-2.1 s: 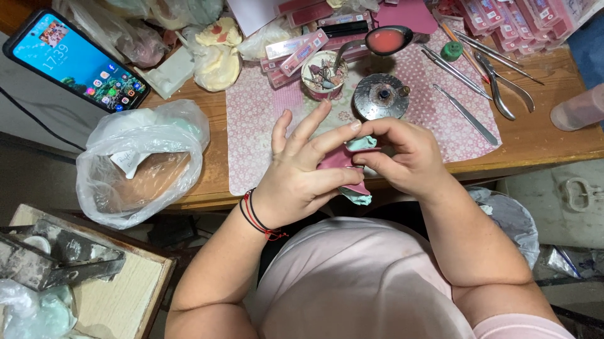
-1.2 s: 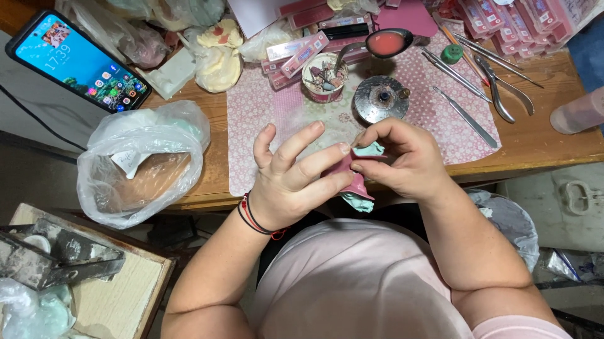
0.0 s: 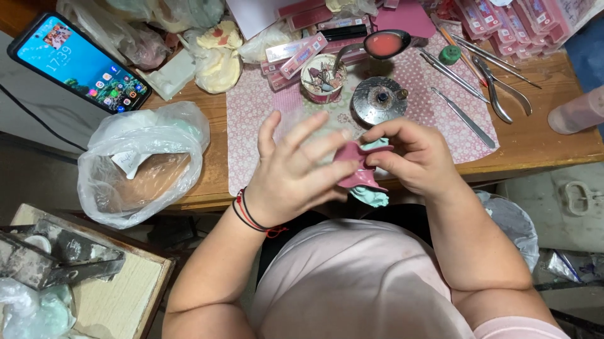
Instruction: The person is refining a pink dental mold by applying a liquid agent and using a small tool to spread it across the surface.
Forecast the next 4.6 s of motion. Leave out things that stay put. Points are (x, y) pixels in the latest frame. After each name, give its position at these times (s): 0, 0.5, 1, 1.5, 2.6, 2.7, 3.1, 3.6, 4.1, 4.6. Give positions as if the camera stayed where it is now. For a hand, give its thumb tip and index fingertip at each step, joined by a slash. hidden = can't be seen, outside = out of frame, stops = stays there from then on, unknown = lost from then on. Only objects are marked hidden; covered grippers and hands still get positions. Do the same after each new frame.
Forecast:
teal dental mold with pink wax sheet: (362, 172) (358, 180) (358, 174) (377, 187) (370, 167) (369, 165) (358, 193) (367, 194) (378, 167) (372, 143)
translucent plastic torch bottle with nozzle: (578, 112) (578, 112) (578, 112) (578, 112) (578, 112) (578, 112) (578, 112) (578, 112) (578, 112) (600, 106)
left hand: (352, 194)/(354, 164) (351, 186)/(356, 130) (349, 175)/(351, 123) (375, 185)/(364, 186) (371, 162)/(358, 161) (369, 214)/(363, 165) (330, 192)/(370, 151) (338, 210)/(358, 180) (353, 186)/(362, 162) (345, 166)/(357, 140)
right hand: (369, 159)/(369, 138) (370, 180)/(362, 157) (365, 163)/(365, 143) (371, 167)/(367, 143) (383, 175)/(376, 152) (385, 175)/(377, 153) (377, 202)/(370, 188) (385, 192)/(377, 184) (419, 148)/(429, 120) (557, 114)/outside

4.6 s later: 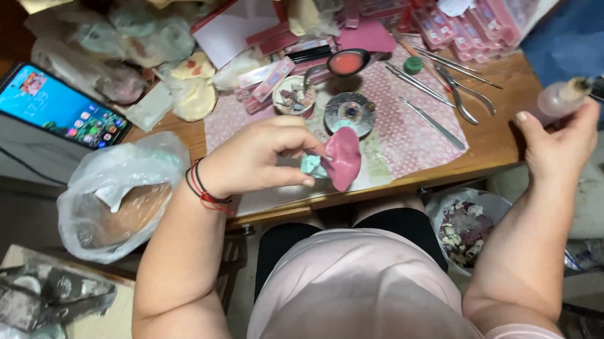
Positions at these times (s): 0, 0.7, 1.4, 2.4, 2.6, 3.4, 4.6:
teal dental mold with pink wax sheet: (339, 158) (334, 150) (327, 151) (330, 150) (331, 150) (332, 162) (334, 218)
translucent plastic torch bottle with nozzle: (557, 101) (379, 159) (380, 167) (374, 164) (381, 156) (551, 101) (524, 113)
left hand: (315, 183)/(326, 156) (314, 180)/(321, 151) (307, 180)/(310, 148) (311, 179)/(314, 151) (314, 179)/(315, 149) (314, 187)/(318, 160) (302, 223)/(327, 204)
right hand: (520, 111)/(562, 98) (363, 180)/(387, 139) (371, 180)/(388, 149) (366, 177)/(379, 145) (370, 169)/(388, 137) (525, 108)/(572, 90) (358, 204)/(341, 198)

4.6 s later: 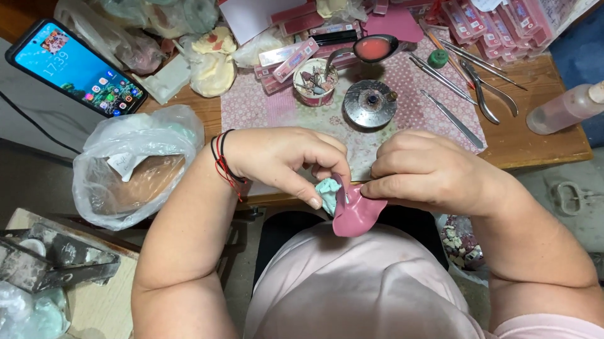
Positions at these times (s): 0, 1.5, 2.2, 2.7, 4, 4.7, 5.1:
teal dental mold with pink wax sheet: (353, 207) (360, 189) (367, 174) (377, 177) (352, 125) (352, 123) (357, 155)
translucent plastic torch bottle with nozzle: (566, 109) (566, 109) (566, 109) (566, 109) (424, 175) (410, 178) (574, 114)
left hand: (321, 208)/(346, 192) (365, 174)/(344, 183) (369, 165)/(351, 176) (390, 182)/(375, 173) (350, 152)/(352, 136) (375, 155)/(359, 124) (350, 140)/(334, 163)
right hand: (379, 194)/(361, 187) (364, 201)/(370, 170) (371, 197)/(376, 169) (380, 185)/(388, 166) (406, 202)/(437, 150) (396, 200)/(421, 156) (557, 118)/outside

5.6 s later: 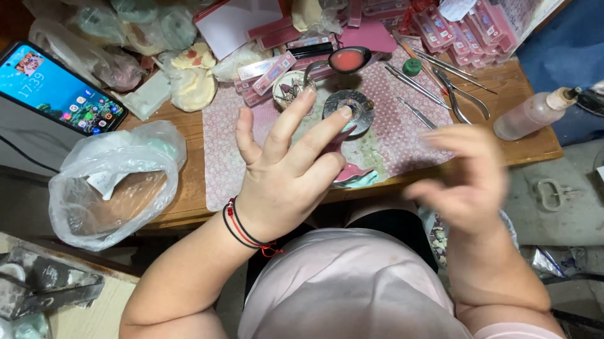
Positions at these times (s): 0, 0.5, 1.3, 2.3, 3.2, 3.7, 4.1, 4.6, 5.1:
teal dental mold with pink wax sheet: (348, 162) (352, 175) (337, 178) (339, 158) (338, 177) (326, 179) (334, 181) (348, 179) (351, 160)
left hand: (338, 149)/(328, 171) (337, 148)/(325, 171) (324, 174)/(317, 175) (352, 185)/(354, 172) (354, 197)/(333, 180) (317, 187)/(314, 179) (322, 185)/(317, 180) (343, 168)/(323, 182) (336, 203)/(326, 142)
right hand: (406, 194)/(432, 143) (358, 193)/(362, 169) (355, 174)/(353, 161) (358, 159)/(358, 155) (361, 192)/(353, 175) (352, 174)/(344, 160) (356, 182)/(367, 176) (360, 190)/(356, 170) (374, 176)/(375, 152)

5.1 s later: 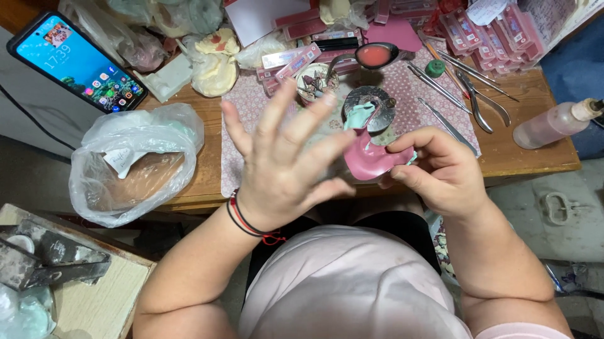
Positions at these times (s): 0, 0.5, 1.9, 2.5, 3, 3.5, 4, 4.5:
teal dental mold with pink wax sheet: (372, 153) (355, 213) (357, 123) stops
translucent plastic torch bottle with nozzle: (552, 125) (552, 125) (521, 137) (381, 170) (373, 180) (374, 181) (387, 171) (399, 153)
left hand: (359, 193)/(353, 131) (352, 177)/(364, 135) (347, 114)/(353, 89) (342, 119)/(352, 84) (336, 121)/(351, 84) (335, 123)/(349, 84) (333, 124)/(348, 86) (342, 119)/(346, 89)
right hand: (394, 172)/(396, 147) (385, 211)/(364, 196) (489, 150)/(523, 134) (362, 197)/(383, 152) (357, 206)/(373, 164) (360, 202)/(375, 164) (370, 189)/(388, 153) (383, 168)/(402, 139)

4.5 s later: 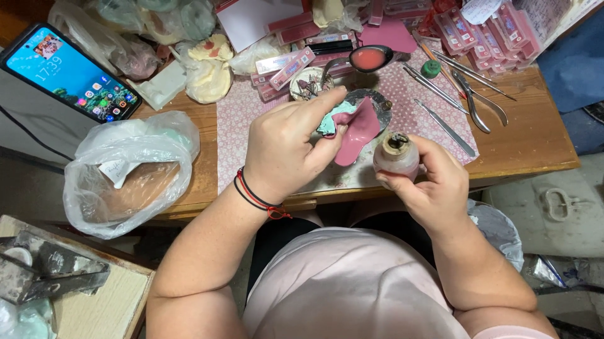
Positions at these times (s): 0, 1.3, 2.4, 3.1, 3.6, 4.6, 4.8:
teal dental mold with pink wax sheet: (352, 128) (351, 127) (384, 123) (379, 130) (335, 108) (391, 119) (389, 119)
translucent plastic torch bottle with nozzle: (396, 158) (416, 162) (401, 181) (573, 119) (435, 142) (419, 175) (410, 176)
left hand: (337, 124)/(341, 94) (333, 120)/(342, 93) (356, 127)/(375, 91) (362, 123)/(369, 96) (316, 104)/(314, 73) (369, 117)/(384, 82) (361, 121)/(382, 84)
right hand: (381, 172)/(400, 141) (397, 173)/(418, 146) (376, 201)/(400, 163) (534, 128)/(569, 105) (429, 141)/(434, 125) (392, 200)/(419, 154) (385, 198)/(411, 159)

